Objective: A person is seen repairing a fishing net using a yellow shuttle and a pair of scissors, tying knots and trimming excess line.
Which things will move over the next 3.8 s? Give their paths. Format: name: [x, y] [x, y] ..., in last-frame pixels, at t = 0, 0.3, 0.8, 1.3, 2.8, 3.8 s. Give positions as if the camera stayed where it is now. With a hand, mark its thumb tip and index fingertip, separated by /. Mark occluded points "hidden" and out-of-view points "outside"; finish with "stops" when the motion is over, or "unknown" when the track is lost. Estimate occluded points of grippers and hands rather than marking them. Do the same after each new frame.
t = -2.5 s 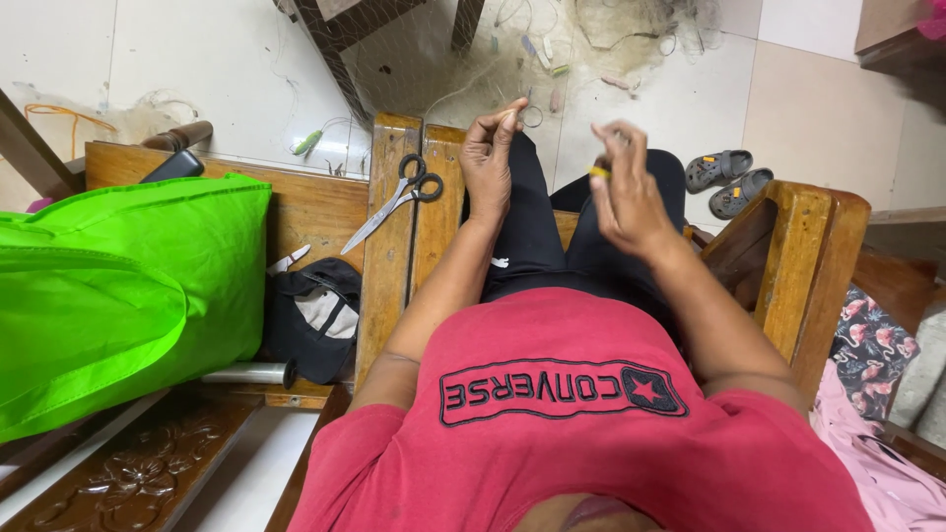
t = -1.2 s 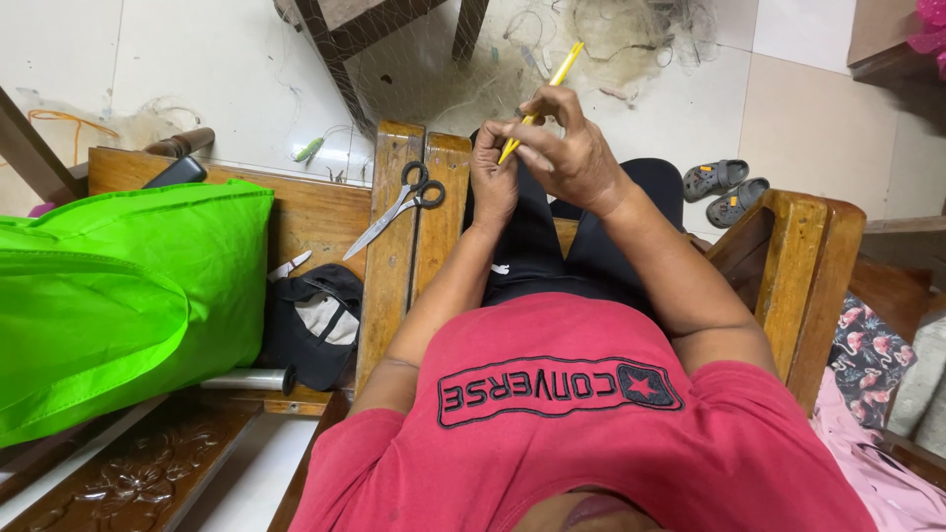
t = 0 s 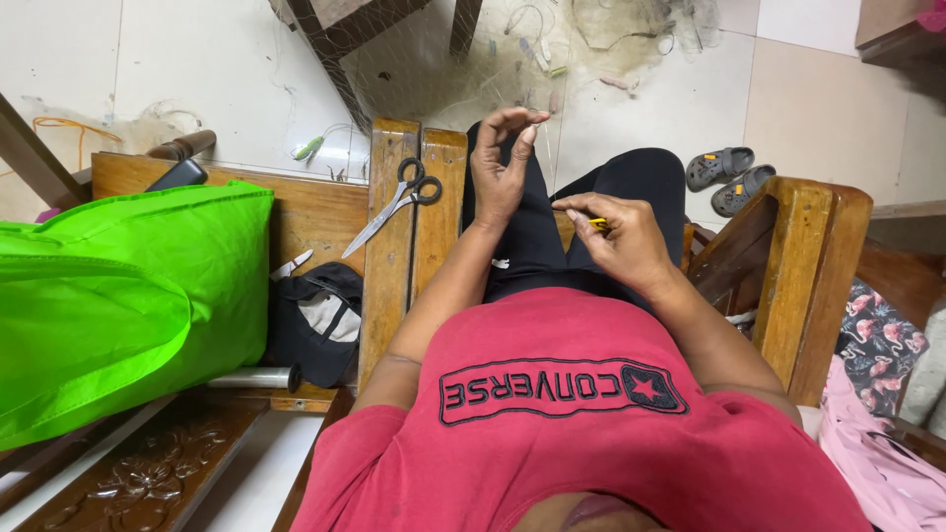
yellow netting shuttle: [599, 223] [604, 243] [592, 242] [722, 216] [740, 282] [711, 270]
clear nylon fishing net: [443, 66] [441, 69] [441, 72] [437, 65] [471, 153] [481, 149]
left hand: [531, 129]/[525, 113] [537, 130]/[521, 110] [523, 124]/[513, 121] [506, 115]/[492, 108] [518, 202]/[511, 178] [493, 221]/[502, 217]
right hand: [569, 211]/[558, 207] [566, 220]/[554, 220] [554, 220]/[544, 220] [671, 187]/[657, 184] [679, 260]/[671, 263] [659, 250]/[647, 255]

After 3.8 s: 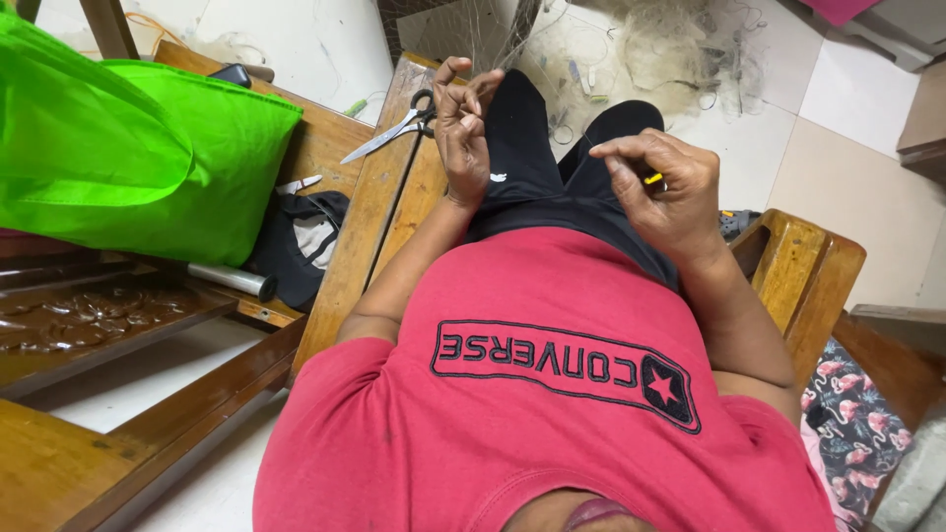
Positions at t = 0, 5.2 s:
left hand: [471, 117]/[480, 116] [497, 121]/[499, 117]

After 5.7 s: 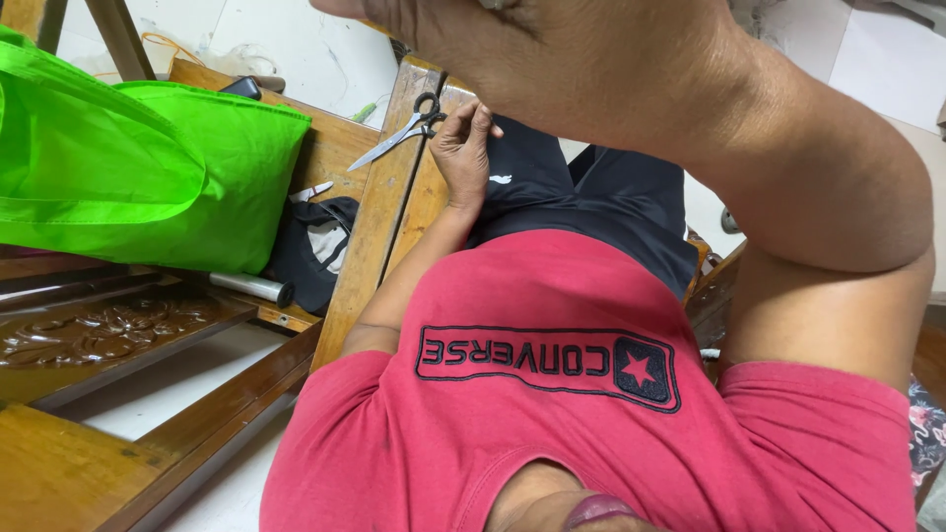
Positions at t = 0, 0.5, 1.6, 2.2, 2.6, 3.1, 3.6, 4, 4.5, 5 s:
yellow netting shuttle: hidden [492, 29] [495, 86] [614, 161] [621, 205] [649, 196] [622, 205] [541, 218] [522, 212] [636, 189]
clear nylon fishing net: hidden [463, 41] [466, 40] [477, 55] [501, 59] [488, 51] [479, 44] [485, 52] [485, 54] [476, 65]
left hand: [487, 108]/[483, 97] [476, 105]/[482, 100] [482, 113]/[486, 104] [502, 108]/[506, 106] [523, 110]/[527, 108] [500, 93]/[532, 92] [510, 86]/[520, 87] [467, 117]/[484, 138] [503, 128]/[505, 132] [492, 127]/[490, 128]

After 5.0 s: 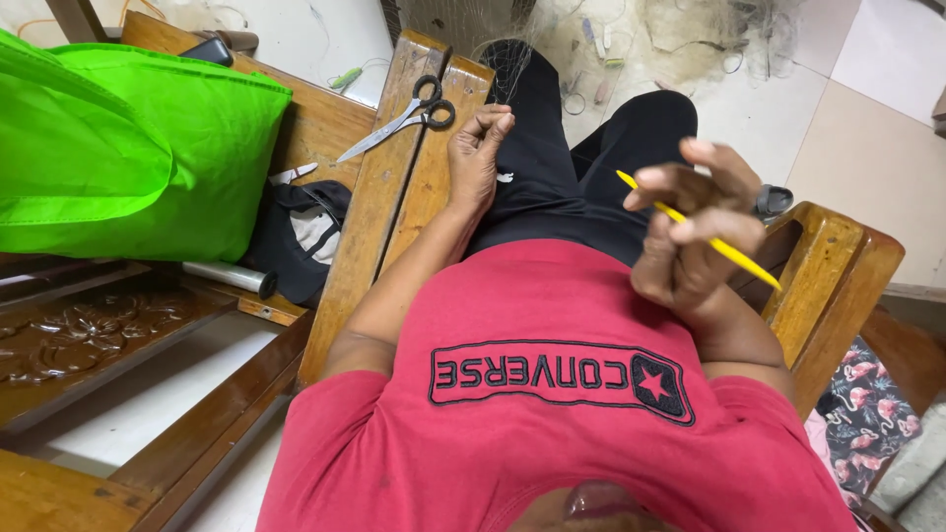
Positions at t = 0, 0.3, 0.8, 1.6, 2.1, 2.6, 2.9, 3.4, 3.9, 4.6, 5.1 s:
yellow netting shuttle: [698, 231] [605, 129] [589, 64] [539, 98] [615, 157] [600, 193] [607, 210] [601, 107] [588, 77] [527, 104] [643, 157]
clear nylon fishing net: [495, 47] [497, 50] [511, 49] [511, 48] [509, 49] [516, 49] [513, 52] [506, 43] [505, 46] [504, 46] [518, 51]
left hand: [509, 119]/[507, 121] [512, 116]/[513, 118] [507, 111]/[514, 109] [508, 116]/[507, 123] [524, 121]/[525, 128] [522, 118]/[517, 90] [532, 109]/[529, 102] [515, 98]/[530, 107] [499, 97]/[531, 111] [507, 104]/[532, 116] [506, 98]/[541, 107]
right hand: [671, 213]/[687, 229] [633, 117]/[605, 92] [562, 68]/[548, 77] [513, 121]/[507, 99] [604, 165]/[606, 161] [555, 178]/[548, 178] [560, 183]/[550, 187] [527, 138]/[548, 67] [545, 80]/[547, 41] [518, 125]/[509, 122] [653, 137]/[653, 130]

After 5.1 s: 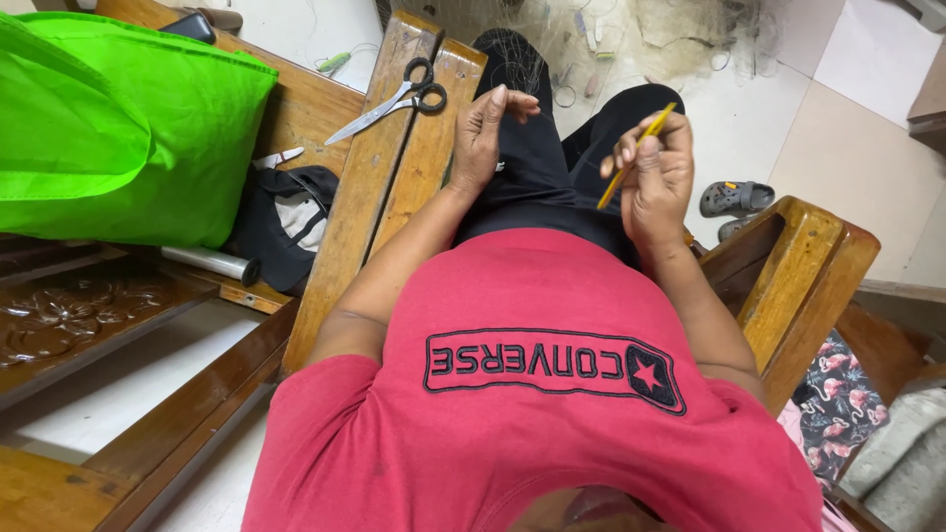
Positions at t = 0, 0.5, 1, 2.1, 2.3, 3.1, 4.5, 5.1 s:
yellow netting shuttle: [636, 155] [601, 210] [635, 234] [696, 205] [699, 200] [722, 185] [565, 137] [582, 116]
clear nylon fishing net: [513, 44] [507, 45] [500, 40] [489, 51] [487, 55] [490, 55] [498, 94] [490, 91]
left hand: [500, 92]/[535, 102] [495, 91]/[531, 99] [522, 97]/[524, 106] [503, 117]/[495, 108] [509, 117]/[486, 111] [509, 111]/[492, 109] [521, 148]/[523, 139] [517, 150]/[520, 146]
right hand: [645, 135]/[646, 128] [581, 209]/[574, 204] [621, 228]/[606, 222] [678, 195]/[663, 191] [679, 190]/[666, 184] [704, 179]/[693, 170] [556, 138]/[553, 129] [553, 114]/[553, 109]

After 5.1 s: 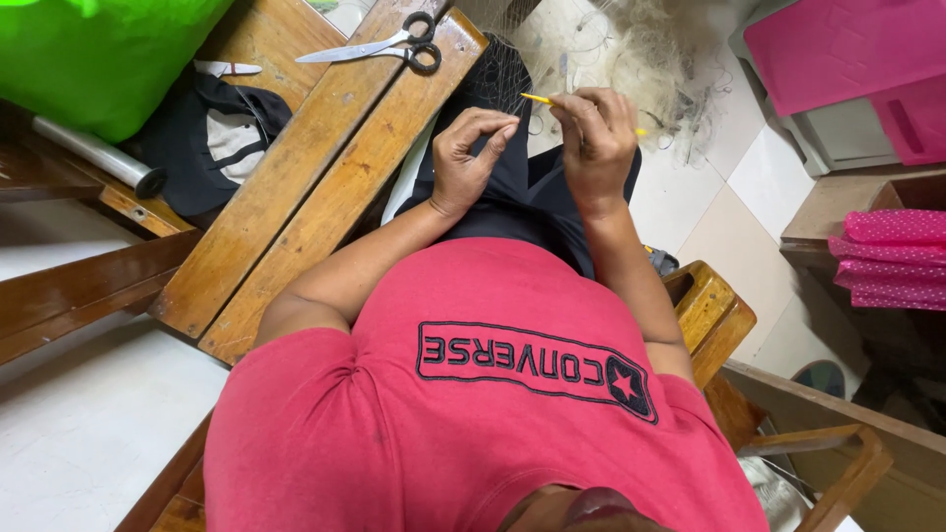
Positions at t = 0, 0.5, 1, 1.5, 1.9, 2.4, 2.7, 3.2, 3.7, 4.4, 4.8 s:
yellow netting shuttle: [581, 114] [560, 26] [529, 51] [515, 70] [511, 157] [553, 201] [548, 204] [545, 229] [547, 221] [536, 214] [550, 213]
left hand: [511, 127]/[514, 125] [508, 128]/[506, 99] [500, 122]/[503, 101] [481, 111]/[499, 100] [489, 117]/[508, 104] [489, 114]/[503, 99] [489, 113]/[502, 100] [487, 113]/[499, 105] [488, 108]/[489, 100] [488, 106]/[484, 96] [521, 123]/[510, 97]
right hand: [556, 103]/[557, 98] [550, 36]/[539, 67] [522, 65]/[518, 74] [499, 125]/[498, 128] [489, 180]/[482, 195] [553, 207]/[558, 199] [523, 210]/[527, 173] [508, 230]/[495, 219] [507, 226]/[499, 220] [505, 201]/[476, 209] [514, 205]/[487, 207]

